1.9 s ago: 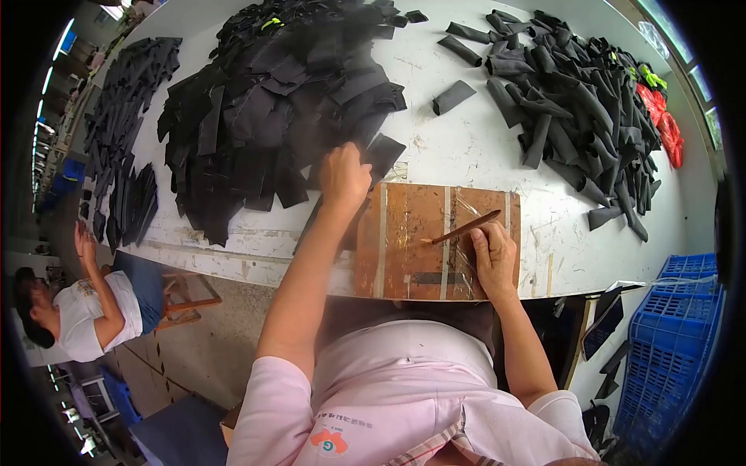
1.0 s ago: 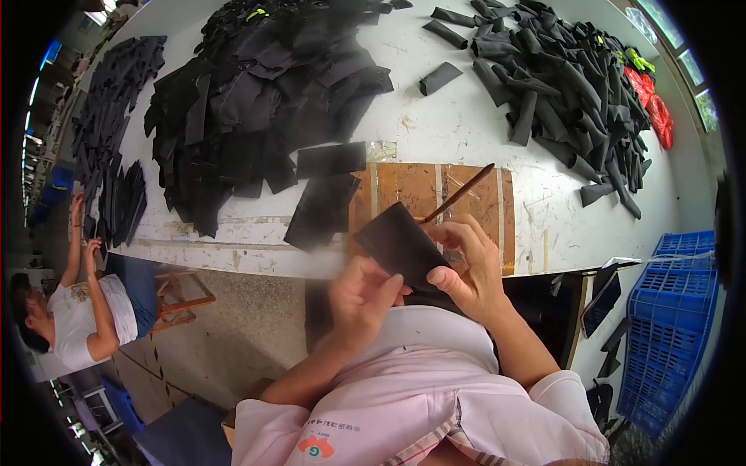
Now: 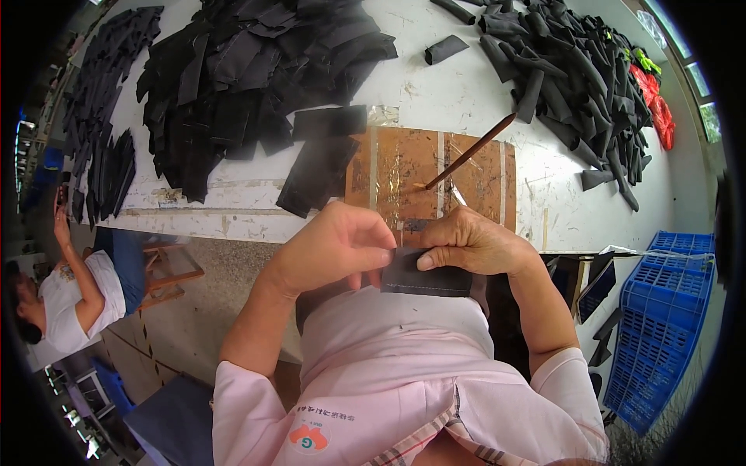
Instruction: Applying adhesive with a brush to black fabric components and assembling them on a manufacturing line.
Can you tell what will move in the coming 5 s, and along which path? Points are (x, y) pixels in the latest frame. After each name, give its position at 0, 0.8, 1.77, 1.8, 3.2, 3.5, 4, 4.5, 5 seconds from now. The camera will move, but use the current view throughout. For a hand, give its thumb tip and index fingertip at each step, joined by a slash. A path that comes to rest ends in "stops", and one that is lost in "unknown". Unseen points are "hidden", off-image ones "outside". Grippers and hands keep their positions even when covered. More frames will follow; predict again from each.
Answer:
black fabric sleeve: (424, 274) (375, 212) (383, 207) (393, 209) (441, 240) (439, 240) (552, 252) (483, 155) (491, 156)
left hand: (387, 258)/(390, 253) (353, 230)/(348, 229) (396, 229)/(393, 216) (396, 231)/(395, 215) (432, 237)/(442, 220) (428, 237)/(434, 224) (498, 207)/(556, 186) (452, 143)/(462, 132) (458, 145)/(464, 145)
right hand: (418, 266)/(421, 259) (409, 238)/(431, 200) (421, 231)/(419, 217) (422, 232)/(421, 218) (453, 227)/(457, 229) (453, 224)/(459, 231) (556, 182)/(547, 202) (480, 150)/(469, 154) (481, 158)/(474, 152)

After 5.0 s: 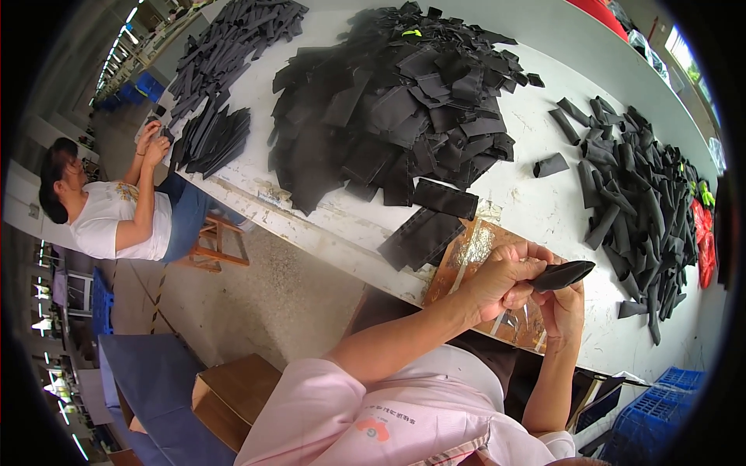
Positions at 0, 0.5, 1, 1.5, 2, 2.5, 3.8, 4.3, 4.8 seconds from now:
black fabric sleeve: (562, 275) (561, 279) (557, 275) (558, 276) (544, 284) (524, 289) (538, 288) (526, 289) (544, 276)
left hand: (543, 260)/(546, 261) (544, 264)/(547, 268) (536, 265)/(541, 265) (528, 263)/(536, 260) (520, 303)/(543, 289) outside unknown
right hand: (554, 274)/(550, 267) (553, 279)/(550, 278) (554, 275)/(548, 281) (550, 272)/(544, 278) (552, 283)/(548, 300) (529, 290)/(535, 299) (530, 289)/(534, 295) (527, 290)/(531, 296) (538, 304)/(549, 287)

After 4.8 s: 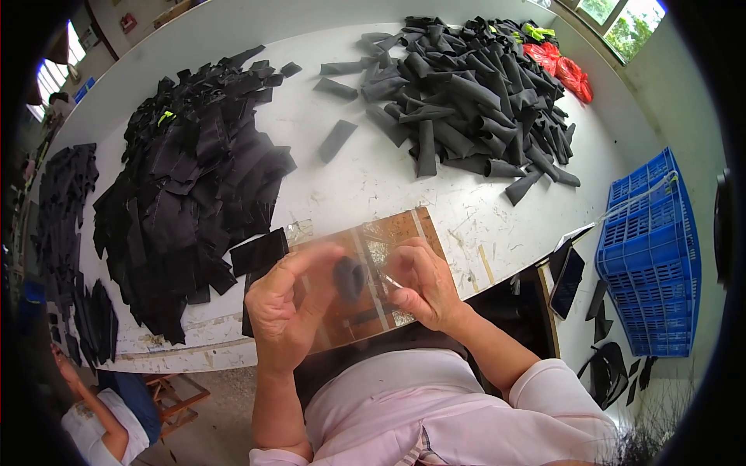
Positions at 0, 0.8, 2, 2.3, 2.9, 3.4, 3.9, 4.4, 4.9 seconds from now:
black fabric sleeve: (350, 280) (351, 266) (372, 261) (376, 271) (358, 272) (393, 226) (419, 192) stops
black fabric sleeve: (259, 252) (259, 252) (259, 252) (259, 252) (259, 252) (260, 251) (266, 239) (330, 336) (386, 299)
left hand: (332, 281)/(327, 253) (332, 272)/(332, 256) (378, 264)/(367, 250) (355, 267)/(354, 253) (336, 275)/(338, 263) (268, 271)/(259, 257) (260, 245)/(256, 246) (314, 313)/(318, 309) (338, 345)/(332, 321)
right hand: (385, 292)/(395, 259) (364, 308)/(361, 268) (358, 293)/(362, 273) (359, 295)/(365, 272) (355, 293)/(375, 283) (429, 170)/(402, 196) (392, 260)/(394, 260) (363, 338)/(356, 330) (384, 300)/(379, 309)

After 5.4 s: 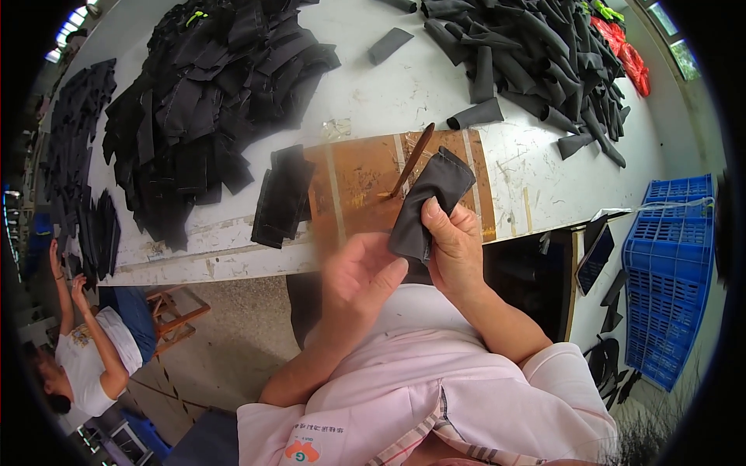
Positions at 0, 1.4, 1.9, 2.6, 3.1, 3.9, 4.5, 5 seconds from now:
black fabric sleeve: (429, 204) (364, 225) (357, 218) (371, 208) (401, 258) (399, 273) (411, 156) (417, 126)
left hand: (401, 261)/(398, 241) (375, 242)/(366, 228) (396, 259)/(396, 227) (384, 232)/(363, 193) (418, 269)/(419, 205) (381, 264)/(392, 233) (375, 148)/(391, 117) (383, 120)/(390, 101)
right hand: (431, 202)/(416, 212) (399, 249)/(396, 239) (419, 240)/(415, 234) (420, 231)/(422, 235) (440, 227)/(437, 227) (418, 247)/(419, 254) (435, 129)/(426, 156) (434, 116)/(418, 127)

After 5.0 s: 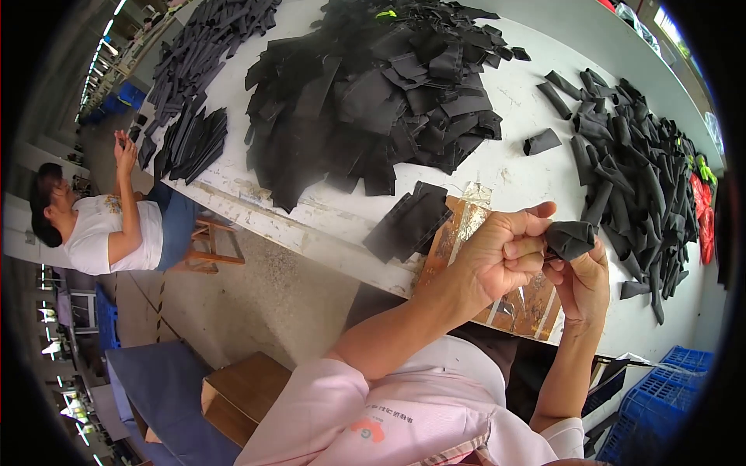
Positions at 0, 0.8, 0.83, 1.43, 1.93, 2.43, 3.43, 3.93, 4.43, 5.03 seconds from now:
black fabric sleeve: (570, 240) (597, 240) (599, 236) (587, 246) (582, 252) (556, 282) (522, 260) (531, 266) (528, 250) (538, 264)
left hand: (542, 218)/(549, 205) (556, 245)/(568, 227) (559, 239)/(572, 221) (551, 244)/(557, 229) (545, 258)/(554, 237) (536, 268)/(543, 256) (512, 253)/(532, 239) (535, 260)/(534, 218) (526, 251)/(520, 244) (558, 277)/(552, 271)
right hand: (576, 235)/(560, 236) (588, 254)/(577, 244) (594, 248)/(581, 238) (570, 253)/(568, 243) (563, 261)/(559, 239) (558, 252)/(551, 260) (556, 235)/(539, 259) (546, 241)/(530, 261) (523, 280)/(536, 252) (515, 276)/(523, 266)

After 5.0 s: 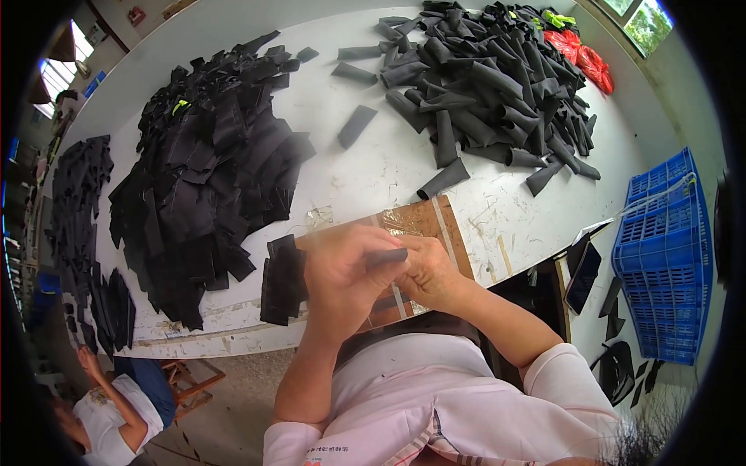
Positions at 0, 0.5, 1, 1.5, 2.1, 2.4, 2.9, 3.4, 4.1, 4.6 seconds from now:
black fabric sleeve: (386, 257) (385, 262) (395, 260) (396, 264) (347, 266) (361, 264) (401, 246) (435, 72) hidden hidden
black fabric sleeve: (280, 284) (280, 284) (280, 284) (280, 284) (280, 284) (280, 284) (280, 284) (291, 263) (354, 324) (346, 326)
left hand: (403, 262)/(396, 260) (405, 260)/(401, 257) (412, 261)/(405, 252) (406, 261)/(399, 259) (284, 269)/(312, 264) (327, 262)/(340, 253) (360, 265)/(357, 264) (290, 275)/(276, 273) (334, 328)/(320, 313) (332, 340)/(338, 336)
right hand: (376, 279)/(379, 265) (383, 277)/(387, 265) (383, 270)/(387, 257) (376, 279)/(384, 265) (384, 278)/(398, 265) (380, 280)/(401, 269) (386, 269)/(415, 268) (453, 118)/(440, 133) (348, 340)/(350, 323) (369, 323)/(367, 323)

